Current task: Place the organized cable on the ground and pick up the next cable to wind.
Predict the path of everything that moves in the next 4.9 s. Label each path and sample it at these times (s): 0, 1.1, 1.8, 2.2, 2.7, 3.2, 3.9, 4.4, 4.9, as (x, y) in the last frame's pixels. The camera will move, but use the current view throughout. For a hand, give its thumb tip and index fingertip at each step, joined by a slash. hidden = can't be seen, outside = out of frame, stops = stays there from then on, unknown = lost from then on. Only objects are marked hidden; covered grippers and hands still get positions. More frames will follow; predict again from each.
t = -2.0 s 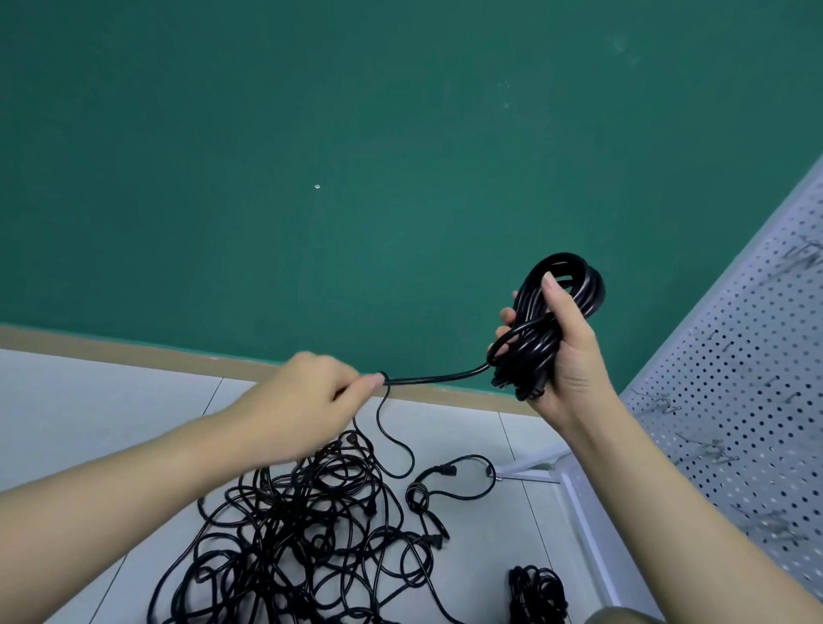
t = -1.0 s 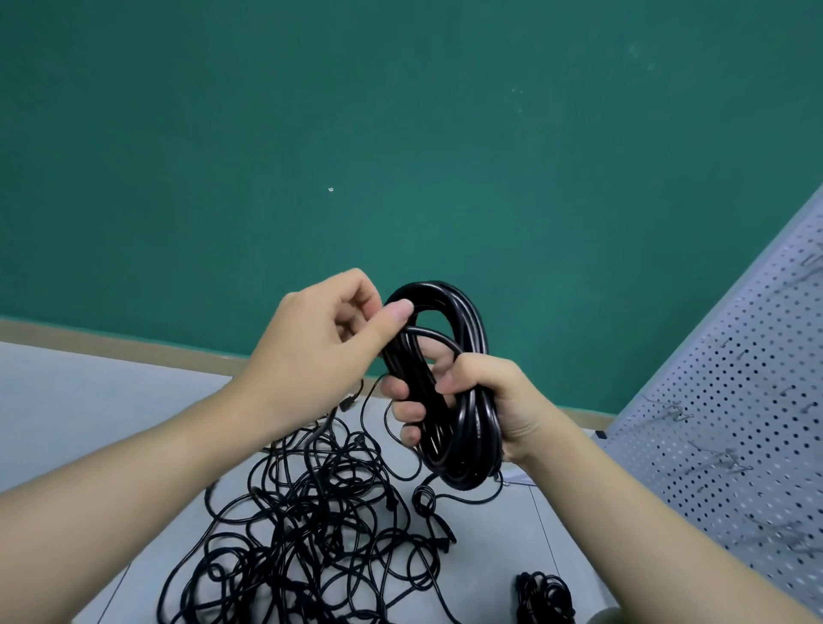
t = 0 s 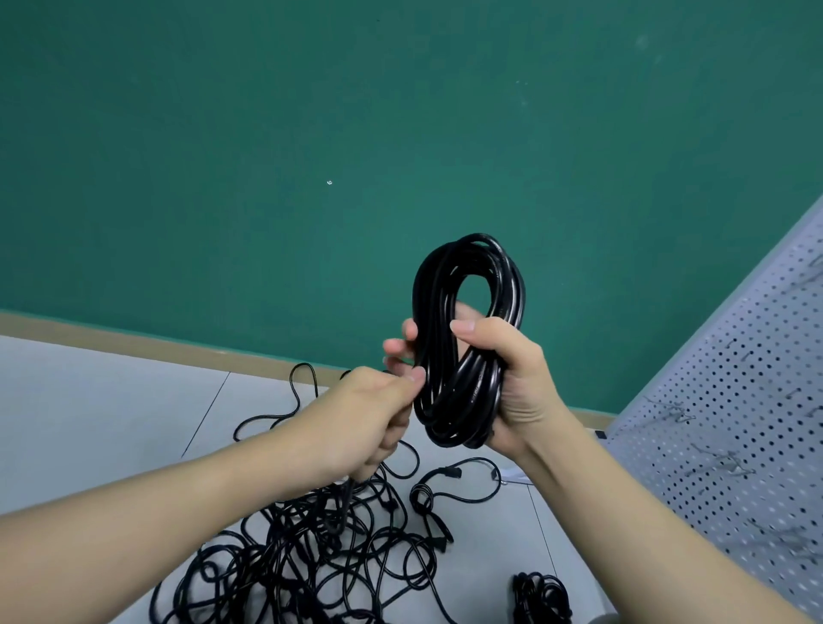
coiled black power cable: (465, 354) (468, 346) (424, 377) (522, 343) (455, 362) (514, 322) (475, 350) (447, 397) (533, 367)
left hand: (422, 364)/(381, 407) (390, 287)/(359, 322) (411, 305)/(358, 324) (364, 373)/(338, 423) (420, 368)/(374, 422) (400, 384)/(328, 419) (422, 343)/(394, 366) (440, 351)/(384, 363) (405, 423)/(381, 461)
right hand: (445, 339)/(420, 313) (443, 309)/(439, 320) (399, 370)/(354, 334) (517, 305)/(487, 292) (437, 346)/(403, 340) (511, 283)/(488, 294) (462, 317)/(444, 330) (426, 390)/(383, 377) (535, 332)/(481, 325)

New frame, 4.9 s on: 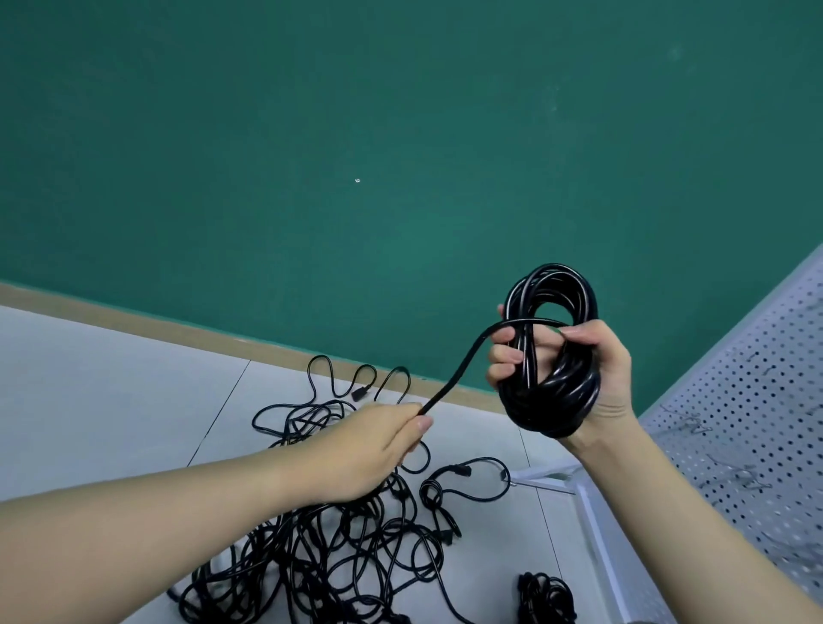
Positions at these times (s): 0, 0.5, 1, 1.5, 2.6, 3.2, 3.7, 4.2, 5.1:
coiled black power cable: (556, 367) (540, 374) (513, 371) (575, 340) (373, 450) (460, 359) (460, 351) (429, 344) (429, 357)
left hand: (428, 414)/(403, 450) (445, 330)/(440, 390) (450, 365)/(436, 427) (389, 353)/(334, 371) (441, 310)/(399, 339) (400, 339)/(392, 372) (416, 377)/(413, 407) (445, 354)/(429, 410) (425, 309)/(386, 379)
right hand: (561, 333)/(507, 324) (547, 327)/(481, 319) (509, 337)/(456, 322) (556, 307)/(557, 319) (371, 507)/(378, 475) (421, 396)/(419, 377) (420, 382)/(445, 359) (397, 386)/(420, 339) (387, 396)/(375, 373)

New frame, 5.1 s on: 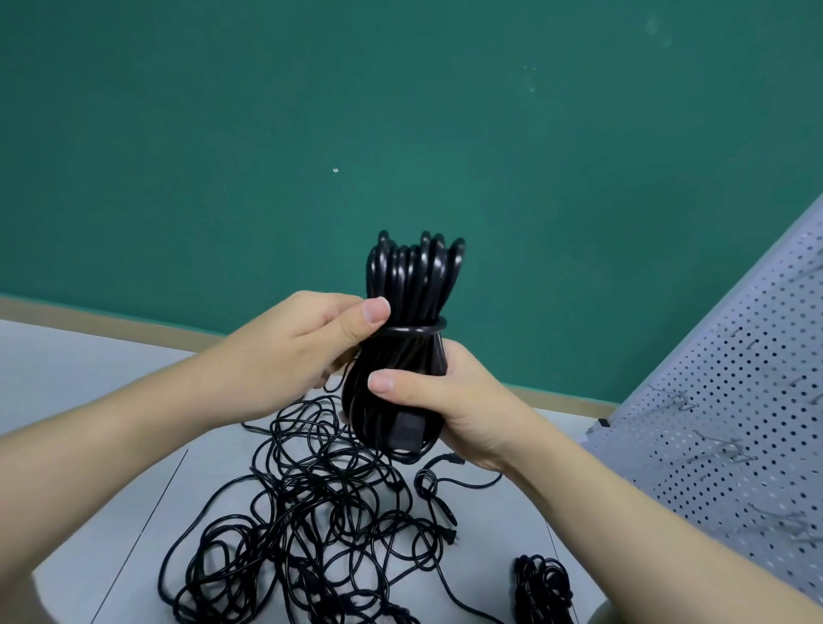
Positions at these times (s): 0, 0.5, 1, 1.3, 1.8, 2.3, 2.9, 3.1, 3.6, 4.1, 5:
coiled black power cable: (405, 345) (392, 319) (398, 312) (406, 322) (423, 317) (410, 291) (435, 340) (446, 359) (449, 362) (442, 338) (409, 359)
left hand: (395, 294)/(359, 369) (405, 330)/(351, 375) (418, 318)/(388, 349) (403, 299)/(397, 346) (421, 291)/(410, 337) (398, 296)/(353, 344) (396, 332)/(403, 329) (408, 350)/(434, 336) (404, 315)/(409, 339) (409, 320)/(364, 360) (417, 304)/(342, 349)
right hand: (363, 386)/(353, 364) (361, 360)/(390, 357) (367, 347)/(397, 335) (371, 362)/(360, 364) (371, 368)/(376, 344) (361, 336)/(405, 278) (420, 301)/(419, 302) (425, 315)/(426, 326) (414, 316)/(419, 308) (396, 336)/(406, 310) (407, 292)/(389, 324)

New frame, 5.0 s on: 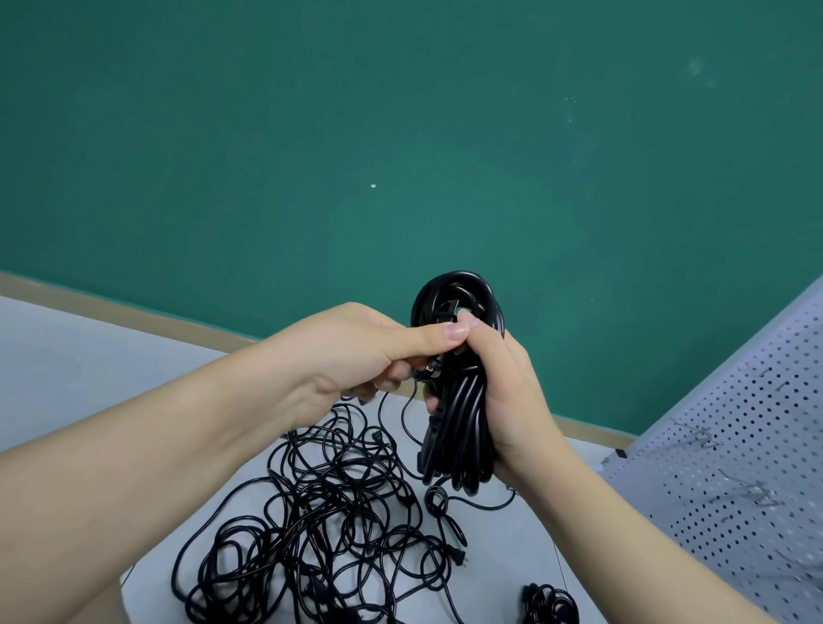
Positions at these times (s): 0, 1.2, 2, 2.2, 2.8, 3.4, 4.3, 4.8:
coiled black power cable: (458, 380) (468, 390) (486, 384) (494, 384) (495, 384) (493, 387) (563, 503) (515, 573)
left hand: (471, 328)/(400, 365) (460, 338)/(445, 337) (464, 351)/(464, 322) (471, 355)/(472, 325) (481, 352)/(476, 331) (497, 364)/(492, 340) (560, 481)/(544, 497) (502, 578)/(504, 573)
right hand: (459, 314)/(432, 342) (453, 351)/(449, 331) (470, 325)/(439, 334) (495, 312)/(449, 334) (516, 296)/(453, 316) (499, 295)/(465, 308) (560, 481)/(542, 486) (517, 565)/(511, 574)

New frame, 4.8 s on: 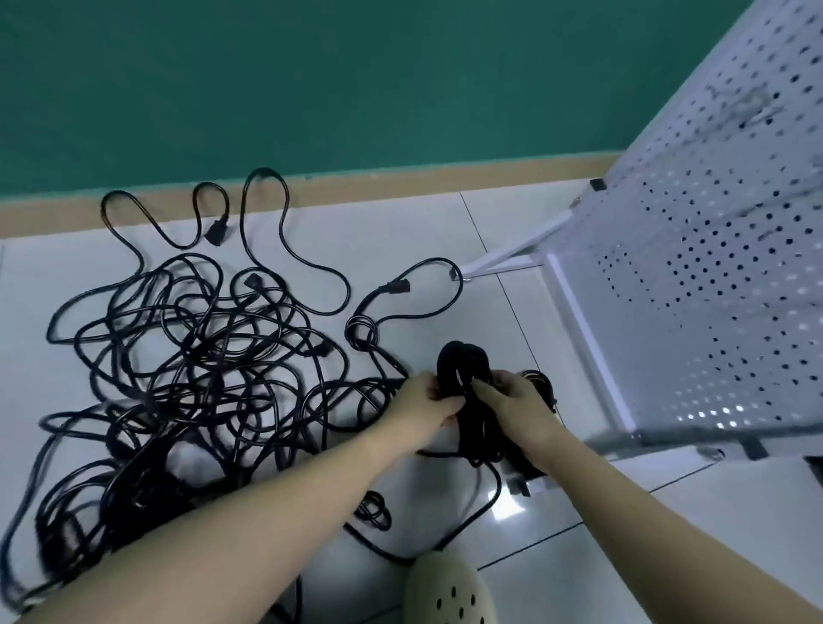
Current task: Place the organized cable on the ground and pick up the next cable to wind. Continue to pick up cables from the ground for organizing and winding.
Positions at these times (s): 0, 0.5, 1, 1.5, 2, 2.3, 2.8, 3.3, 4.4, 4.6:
coiled black power cable: (471, 401) (461, 394) (457, 417) stops
loose black power cable: (363, 332) (363, 332) (363, 332) (351, 299) hidden hidden hidden hidden hidden hidden
left hand: (458, 402)/(460, 395) (445, 405)/(452, 391) (384, 393)/(396, 393) (308, 394)/(321, 382) unknown
right hand: (474, 382)/(469, 391) (465, 375)/(477, 384) (419, 372)/(416, 361) (383, 326)/(382, 349) unknown

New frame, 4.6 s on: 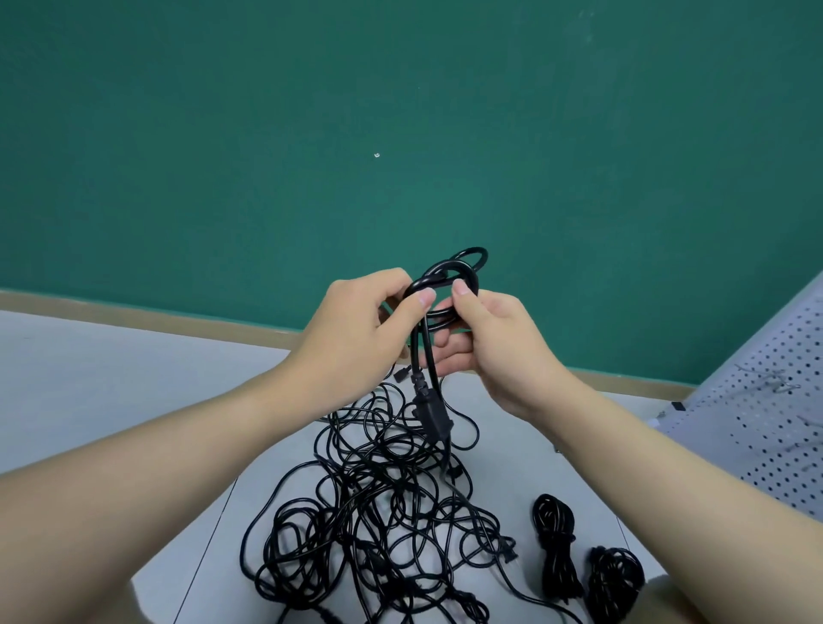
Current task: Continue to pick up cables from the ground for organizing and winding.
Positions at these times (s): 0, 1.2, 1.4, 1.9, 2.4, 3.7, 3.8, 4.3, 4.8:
loose black power cable: (440, 293) (451, 321) (450, 311) (443, 337) (441, 332) (454, 327) (443, 328) (434, 294) (452, 300)
left hand: (426, 288)/(397, 322) (435, 308)/(394, 324) (439, 300)/(399, 329) (438, 308)/(395, 339) (389, 282)/(403, 321) (417, 290)/(418, 328) (418, 299)/(435, 326) (426, 292)/(423, 308) (470, 336)/(440, 378)
right hand: (453, 282)/(430, 315) (474, 287)/(461, 325) (488, 270)/(473, 316) (458, 285)/(462, 332) (489, 292)/(479, 322) (501, 297)/(492, 317) (483, 306)/(474, 334) (438, 305)/(468, 358) (558, 221)/(564, 269)

